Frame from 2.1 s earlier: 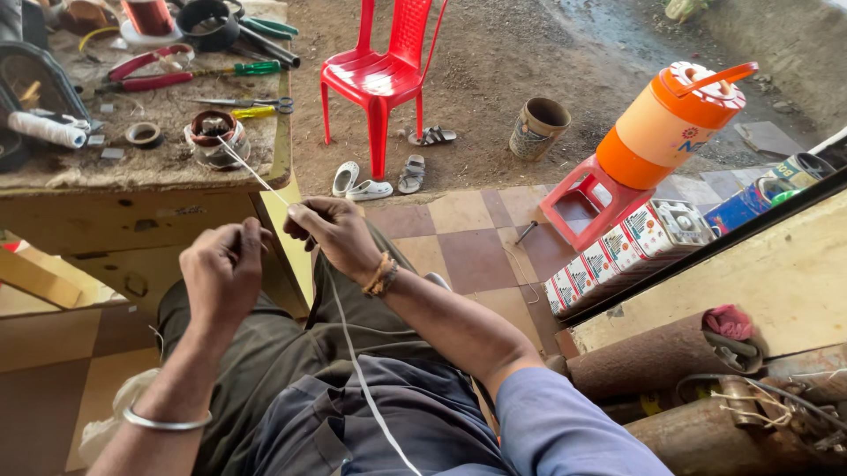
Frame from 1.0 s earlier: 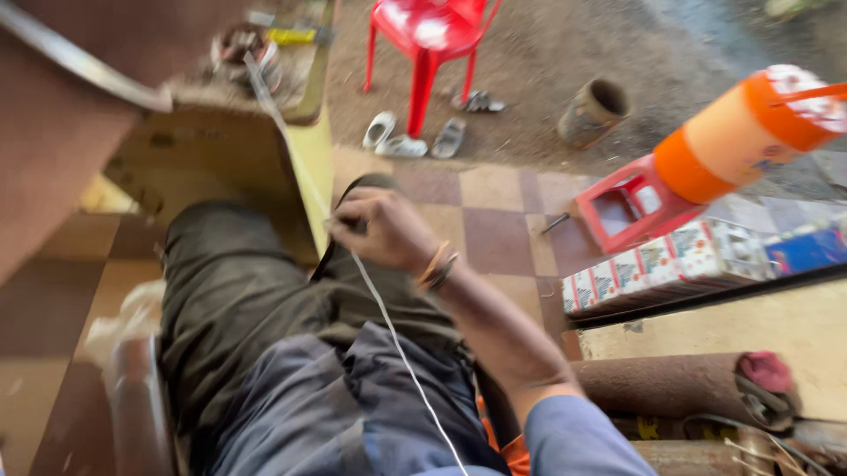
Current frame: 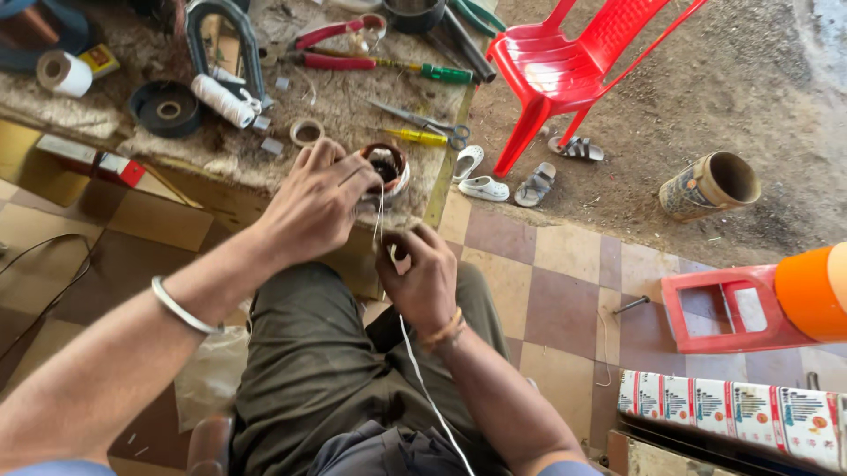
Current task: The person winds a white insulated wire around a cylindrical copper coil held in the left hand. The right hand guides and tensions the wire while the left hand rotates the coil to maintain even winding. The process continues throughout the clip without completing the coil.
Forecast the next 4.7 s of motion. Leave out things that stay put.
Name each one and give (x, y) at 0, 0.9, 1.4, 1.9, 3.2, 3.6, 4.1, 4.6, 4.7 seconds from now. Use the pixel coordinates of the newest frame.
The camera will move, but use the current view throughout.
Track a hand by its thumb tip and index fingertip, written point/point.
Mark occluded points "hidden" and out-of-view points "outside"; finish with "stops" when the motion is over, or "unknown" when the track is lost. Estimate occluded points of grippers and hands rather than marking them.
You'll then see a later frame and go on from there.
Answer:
long white wire: (401, 317) (410, 285) (413, 259) (409, 293) (417, 294) (421, 299) (437, 272) (434, 300) (433, 305)
left hand: (356, 203)/(376, 176) (375, 198)/(387, 176) (373, 195)/(387, 178) (363, 197)/(378, 178) (374, 191)/(380, 182) (374, 192)/(382, 183) (366, 196)/(382, 187) (368, 193)/(380, 183) (371, 191)/(380, 183)
right hand: (381, 247)/(385, 236) (400, 289)/(398, 284) (446, 258)/(421, 248) (396, 231)/(398, 217) (401, 233)/(392, 197) (399, 237)/(387, 210) (418, 191)/(401, 171) (407, 225)/(395, 203) (405, 229)/(395, 209)

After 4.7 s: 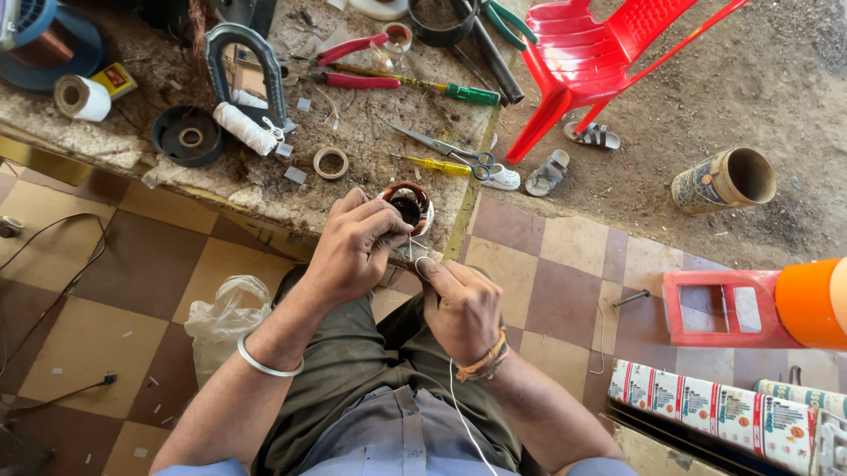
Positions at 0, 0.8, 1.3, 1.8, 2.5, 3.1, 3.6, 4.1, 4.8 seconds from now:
long white wire: (450, 350) (471, 329) (438, 329) (483, 356) (443, 383) (401, 299) (403, 298) (397, 289) (401, 281)
left hand: (394, 238)/(404, 232) (394, 238)/(404, 234) (400, 237)/(406, 230) (406, 249)/(409, 224) (410, 242)/(413, 228) (400, 222)/(407, 215) (409, 215)/(401, 210) (408, 211)/(407, 201) (395, 198)/(390, 181)
right hand: (427, 277)/(418, 260) (449, 244)/(447, 233) (412, 305)/(405, 284) (540, 385)/(549, 389) outside (433, 273)/(434, 260) (438, 248)/(424, 239) (432, 250)/(436, 241) (423, 242)/(431, 239)

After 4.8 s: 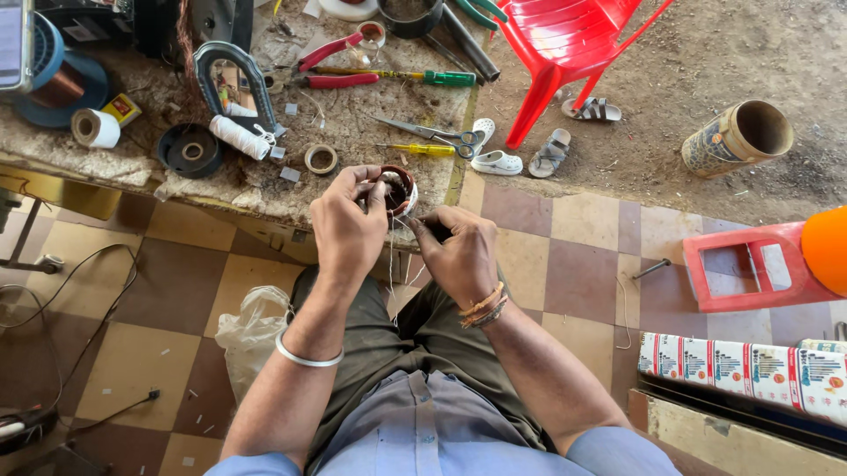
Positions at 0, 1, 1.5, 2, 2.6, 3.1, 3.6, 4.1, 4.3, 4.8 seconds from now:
long white wire: (397, 262) (411, 235) (403, 227) (408, 228) (405, 238) (447, 338) (467, 337) (480, 337) (498, 339) (369, 359)
left hand: (383, 184)/(376, 168) (390, 183)/(386, 172) (387, 187)/(377, 173) (393, 215)/(392, 202) (392, 217)/(388, 181) (390, 226)/(392, 210) (393, 225)/(394, 209) (389, 224)/(390, 208) (391, 223)/(389, 208) (392, 222)/(398, 205)
right hand: (414, 223)/(421, 218) (418, 194)/(398, 177) (402, 190)/(385, 165) (402, 173)/(400, 164) (453, 144)/(454, 149) outside unknown

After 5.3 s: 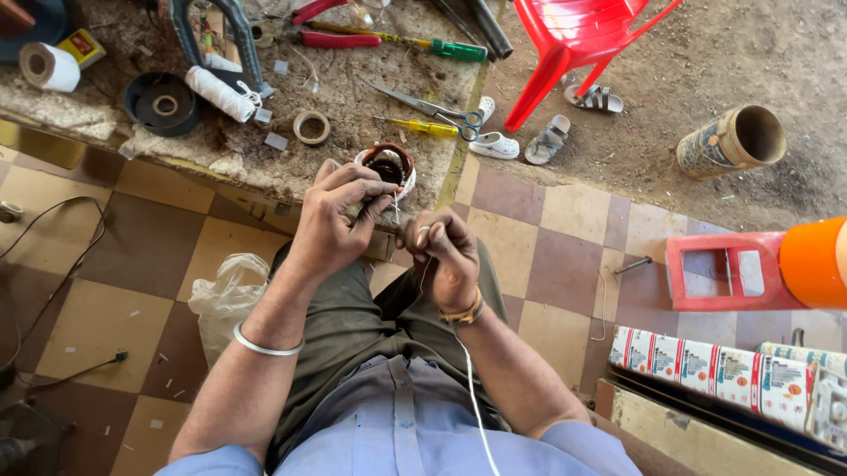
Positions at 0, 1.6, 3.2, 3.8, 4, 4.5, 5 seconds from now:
long white wire: (457, 337) (388, 328) (449, 345) (393, 247) (391, 234) (391, 231) (398, 226)
left hand: (385, 200)/(393, 190) (387, 199)/(395, 192) (374, 212)/(379, 198) (377, 209)/(378, 182) (377, 210)/(380, 180) (376, 206)/(378, 161) (380, 206)/(368, 159)
right hand: (441, 223)/(424, 242) (384, 293)/(394, 286) (552, 473)/(569, 470) (407, 239)/(412, 225) (403, 231)/(407, 218) (399, 221)/(404, 216) (415, 216)/(426, 217)

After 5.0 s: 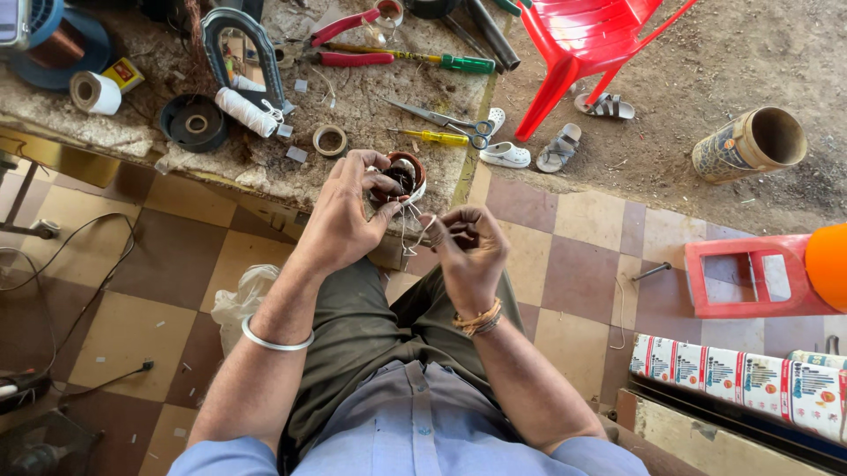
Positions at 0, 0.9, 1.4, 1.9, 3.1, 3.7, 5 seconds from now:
long white wire: (413, 227) (404, 225) (462, 330) (481, 331) (419, 333) (426, 343) (457, 344)
left hand: (395, 208)/(384, 164) (396, 211)/(386, 168) (397, 218)/(400, 189) (397, 218)/(403, 201) (395, 217)/(403, 201) (396, 220)/(401, 207) (377, 223)/(383, 204)
right hand: (429, 218)/(440, 218) (438, 152)/(438, 152) outside outside (417, 236)/(420, 228) (413, 256)/(414, 259) (466, 206)/(456, 220)

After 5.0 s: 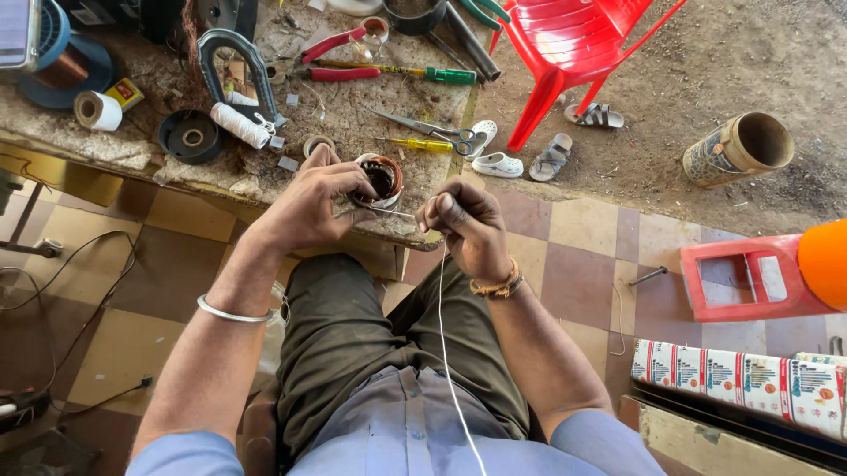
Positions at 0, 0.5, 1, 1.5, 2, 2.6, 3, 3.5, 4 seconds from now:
long white wire: (442, 331) (385, 330) (450, 304) (394, 275) (385, 236) (389, 236) (393, 231) (383, 227) (381, 224)
left hand: (365, 220)/(370, 201) (366, 212)/(372, 198) (369, 214)/(377, 200) (368, 209)/(378, 197) (370, 209)/(375, 173) (373, 207)/(375, 162) (376, 205)/(361, 161) stops
right hand: (447, 197)/(438, 211) (401, 376)/(408, 326) outside (412, 242)/(417, 235) (395, 227)/(401, 221) (393, 220)/(399, 217) (393, 221)/(415, 222) (379, 171)/(382, 160) (384, 157)/(382, 148)

